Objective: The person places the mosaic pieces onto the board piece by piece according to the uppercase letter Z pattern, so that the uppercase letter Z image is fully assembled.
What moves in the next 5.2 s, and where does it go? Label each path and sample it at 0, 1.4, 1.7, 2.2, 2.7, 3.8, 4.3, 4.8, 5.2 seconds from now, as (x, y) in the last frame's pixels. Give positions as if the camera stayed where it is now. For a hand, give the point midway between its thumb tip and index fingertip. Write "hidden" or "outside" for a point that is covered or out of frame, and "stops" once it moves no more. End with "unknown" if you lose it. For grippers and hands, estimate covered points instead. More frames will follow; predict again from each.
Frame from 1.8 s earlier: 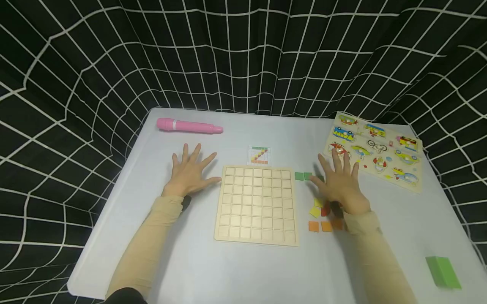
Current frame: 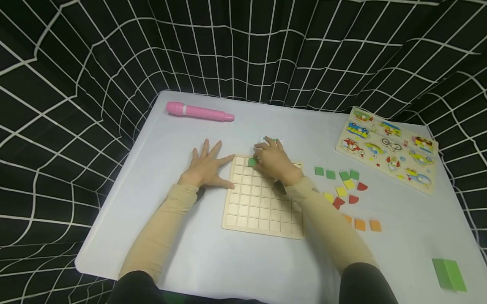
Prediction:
green square tile: (319, 171) (319, 171) (319, 171) (318, 169) (299, 162) (258, 161) stops
right hand: (259, 164) (308, 163) (324, 169) (325, 171) (306, 163) (265, 165) (275, 160) (312, 163) (332, 173)

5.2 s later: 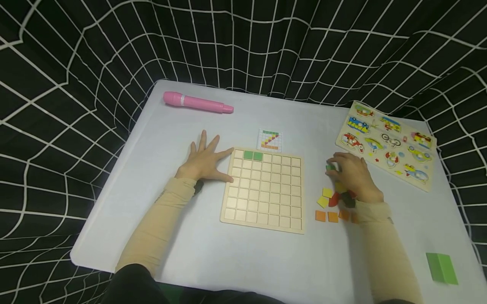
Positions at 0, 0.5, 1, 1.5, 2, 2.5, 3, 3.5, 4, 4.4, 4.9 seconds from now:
green square tile: (331, 168) (331, 168) (307, 160) (277, 157) (268, 157) stops
green square tile: (354, 170) (354, 170) (354, 170) (354, 170) (354, 170) (354, 170) (354, 170) (354, 170) (354, 170) (354, 170) (347, 163)
right hand: (332, 168) (335, 171) (312, 162) (284, 159) (273, 160) (273, 160) (300, 156) (342, 163) (361, 172) (360, 174) (353, 166)

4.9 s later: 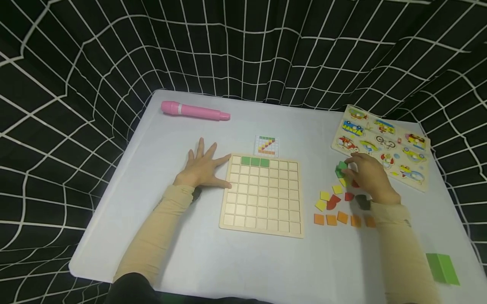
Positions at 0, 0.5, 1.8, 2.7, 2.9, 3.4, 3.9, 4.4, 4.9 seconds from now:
green square tile: (342, 165) (299, 158) (274, 163) stops
green square tile: (339, 173) (339, 173) (339, 173) (339, 173) (339, 173) (334, 169) (301, 163) (285, 163) (283, 164)
right hand: (349, 168) (306, 159) (287, 163) (341, 174) (343, 176) (338, 171) (307, 164) (289, 165) (290, 166)

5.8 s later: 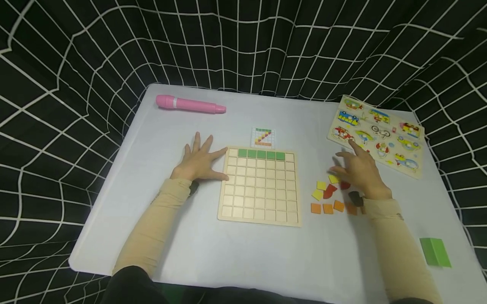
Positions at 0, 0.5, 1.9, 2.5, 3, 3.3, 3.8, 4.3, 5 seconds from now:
red quarter-circle tile: (353, 173) (353, 173) (288, 160) (280, 163) stops
yellow square tile: (340, 171) (340, 171) (340, 171) (340, 171) (340, 171) (340, 171) (340, 171) (340, 171) (318, 162)
right hand: (338, 164) (355, 175) (291, 164) (282, 166) (287, 164) (310, 161) (344, 171) (347, 174) (327, 165)

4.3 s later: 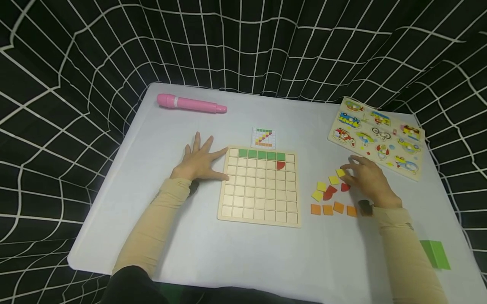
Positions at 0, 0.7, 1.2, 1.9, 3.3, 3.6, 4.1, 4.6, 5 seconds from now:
yellow square tile: (340, 172) (319, 163) (287, 163) (271, 163) stops
red quarter-circle tile: (345, 187) (345, 187) (345, 187) (345, 187) (345, 187) (345, 187) (341, 178) (297, 164) (278, 165)
right hand: (347, 175) (327, 166) (294, 165) (278, 166) (347, 184) (349, 190) (345, 181) (302, 167) (282, 169)

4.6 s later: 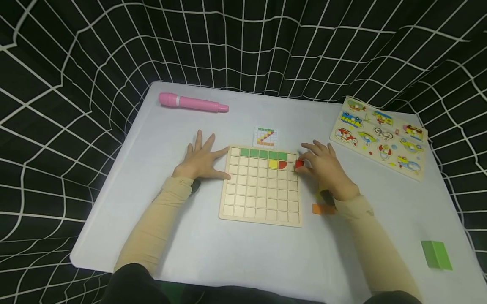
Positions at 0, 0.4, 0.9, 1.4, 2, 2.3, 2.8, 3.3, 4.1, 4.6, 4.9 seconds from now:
red quarter-circle tile: (299, 164) (280, 165) (273, 171) stops
yellow square tile: (335, 179) (335, 179) (335, 179) (335, 179) (335, 179) (335, 179) (335, 180) (309, 168) (263, 171) stops
right hand: (304, 167) (284, 168) (276, 175) (276, 174) (330, 169) (345, 175) (343, 182) (315, 170) (271, 173) (273, 173) (293, 172)

